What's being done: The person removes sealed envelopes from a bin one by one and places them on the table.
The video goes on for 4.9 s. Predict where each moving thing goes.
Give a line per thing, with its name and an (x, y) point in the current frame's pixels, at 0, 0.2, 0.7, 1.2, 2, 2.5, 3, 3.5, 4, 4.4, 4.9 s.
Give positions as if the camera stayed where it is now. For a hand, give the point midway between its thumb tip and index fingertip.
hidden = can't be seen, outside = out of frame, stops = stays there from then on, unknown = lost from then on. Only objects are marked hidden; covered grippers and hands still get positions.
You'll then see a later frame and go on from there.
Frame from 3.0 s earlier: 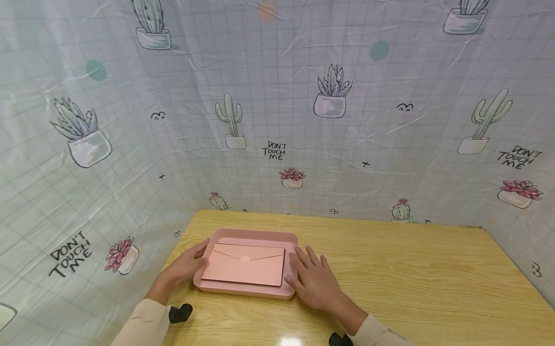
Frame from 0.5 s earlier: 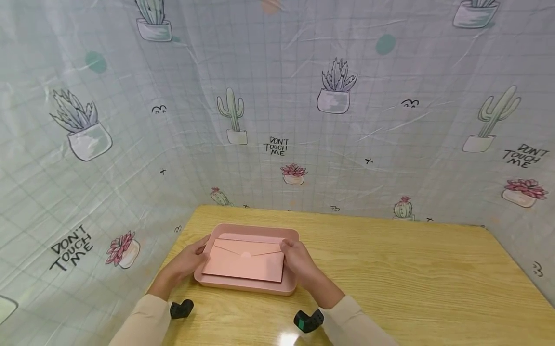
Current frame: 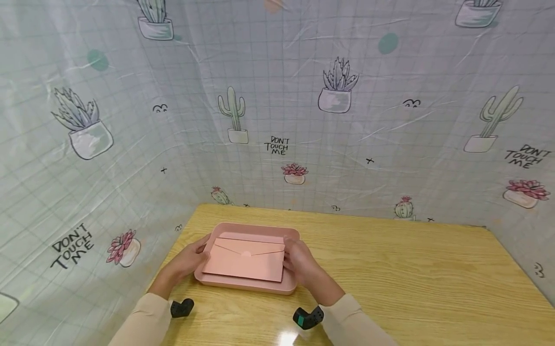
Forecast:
pink envelope: (246, 259) (246, 260) (246, 258) (246, 258) (245, 255) (245, 255) (243, 255) (246, 252) (253, 250) (258, 247) (265, 245)
right hand: (285, 238) (287, 239) (288, 238) (285, 238) (279, 242) (275, 245) (273, 246) (278, 244) (285, 242) (291, 239) (298, 238)

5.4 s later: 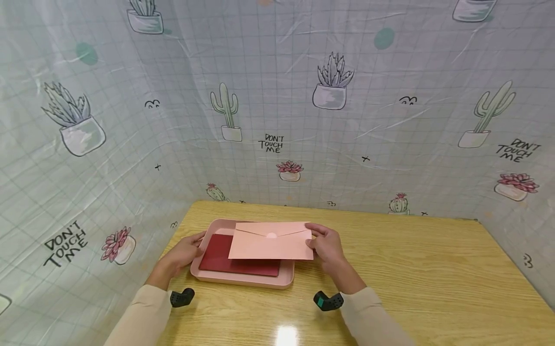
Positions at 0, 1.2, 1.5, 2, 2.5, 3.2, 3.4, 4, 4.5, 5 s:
pink envelope: (271, 241) (293, 231) (300, 229) (309, 227) (320, 227) (335, 227) (339, 227) (348, 227) (354, 226) (361, 225)
right hand: (304, 233) (328, 225) (333, 224) (343, 222) (353, 224) (367, 225) (371, 225) (381, 227) (388, 225) (392, 223)

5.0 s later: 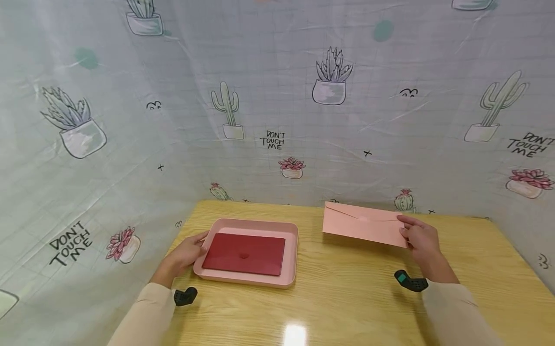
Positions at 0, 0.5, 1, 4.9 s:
pink envelope: (364, 224) (370, 223) (376, 223) hidden
right hand: (396, 221) (401, 221) (409, 221) unknown

